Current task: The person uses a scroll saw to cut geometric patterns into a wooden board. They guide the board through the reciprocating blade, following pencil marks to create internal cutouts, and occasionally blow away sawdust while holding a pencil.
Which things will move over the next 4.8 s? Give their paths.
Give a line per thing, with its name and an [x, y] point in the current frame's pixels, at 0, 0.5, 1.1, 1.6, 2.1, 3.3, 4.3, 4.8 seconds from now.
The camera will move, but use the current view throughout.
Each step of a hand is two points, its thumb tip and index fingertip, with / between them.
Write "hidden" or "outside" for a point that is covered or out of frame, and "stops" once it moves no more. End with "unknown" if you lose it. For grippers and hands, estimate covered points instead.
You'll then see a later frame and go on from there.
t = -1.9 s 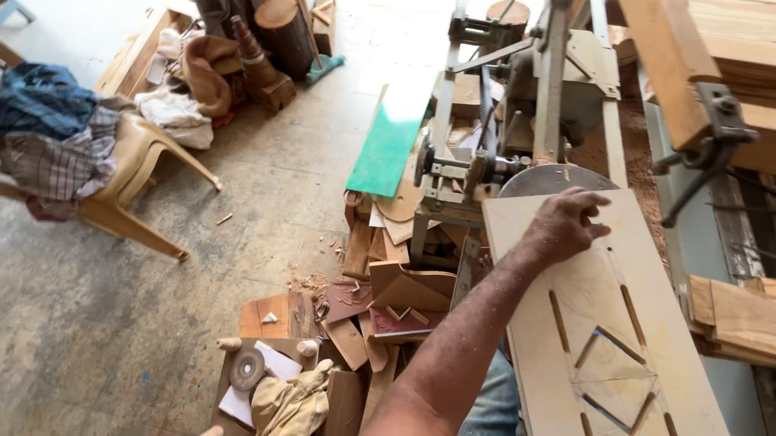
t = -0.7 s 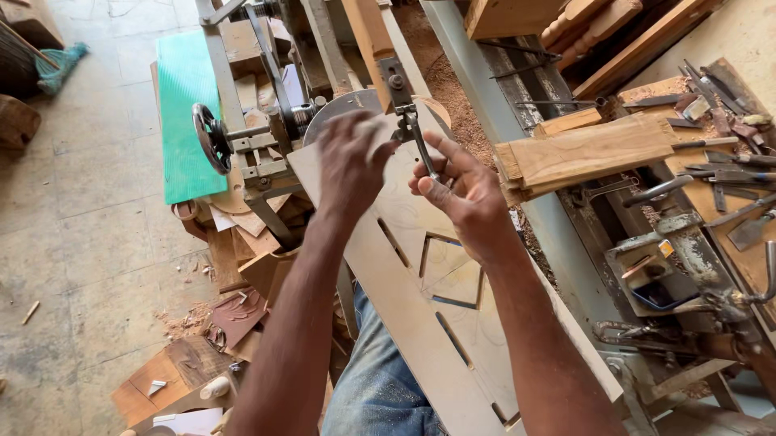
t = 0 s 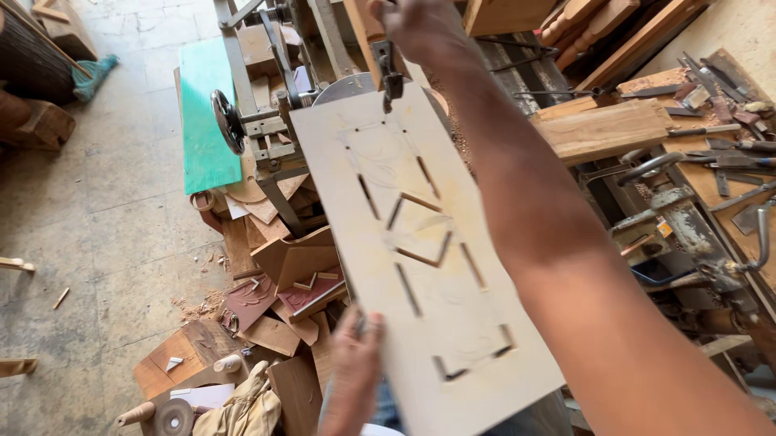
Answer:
pale wooden board with cut-out slots: [420, 230] [326, 207] [321, 200] [317, 190] [313, 185] [296, 131] stops
wooden scroll saw arm with metal blade clamp: [373, 39] [418, 39] stops
left hand: [378, 317]/[376, 299] [228, 224]/[230, 225] [216, 197]/[214, 201] [333, 258]/[277, 193] [323, 262]/[326, 203] [287, 224]/[293, 163] [272, 217]/[290, 158] [283, 212]/[289, 156]
right hand: outside/[375, 4] [489, 105]/[484, 119] [507, 85]/[498, 82] [412, 107]/[406, 83] [412, 102]/[404, 80] [421, 105]/[427, 81] [422, 109]/[432, 87] [424, 112]/[432, 92]

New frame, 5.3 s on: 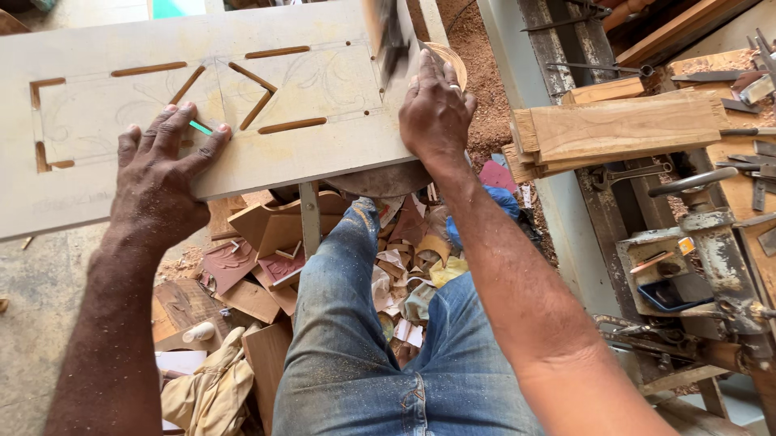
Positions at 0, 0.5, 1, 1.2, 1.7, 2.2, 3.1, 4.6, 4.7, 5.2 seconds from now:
pale wooden board with cut-out slots: [221, 98] [218, 94] [216, 96] [220, 98] [209, 126] [214, 45] [211, 57] [221, 100] [219, 97] [215, 108]
left hand: [219, 202]/[228, 133] [207, 199]/[226, 131] [217, 200]/[225, 130] [203, 199]/[227, 128] [217, 234]/[221, 161] [167, 107]/[182, 61] [177, 132]/[173, 92] [201, 189]/[219, 131] [198, 189]/[217, 129] [202, 193]/[218, 138]
right hand: [416, 78]/[429, 51] [415, 76]/[429, 47] [413, 72]/[426, 43] [415, 73]/[428, 44] [409, 81]/[419, 49] [411, 109]/[443, 75] [423, 97]/[445, 61] [422, 93]/[433, 58] stops

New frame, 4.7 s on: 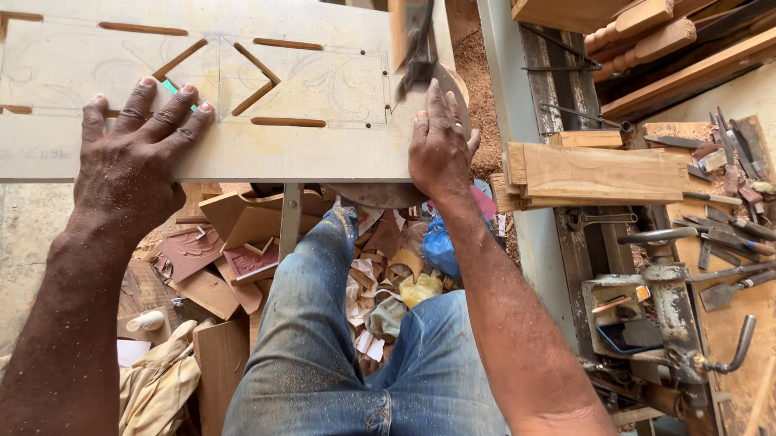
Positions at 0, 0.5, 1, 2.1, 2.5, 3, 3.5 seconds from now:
pale wooden board with cut-out slots: [217, 79] [210, 89] [209, 83] [213, 77] [212, 75] [212, 85] [220, 151]
left hand: [175, 169]/[209, 111] [179, 173]/[208, 120] [177, 175]/[204, 116] [178, 171]/[209, 112] [174, 166]/[207, 107] [184, 167]/[209, 121] [232, 229]/[229, 187]
right hand: [422, 115]/[437, 83] [423, 111]/[435, 79] [424, 109]/[440, 79] [426, 102]/[438, 69] [427, 102]/[437, 82] [426, 101]/[442, 71] [427, 90]/[441, 69]

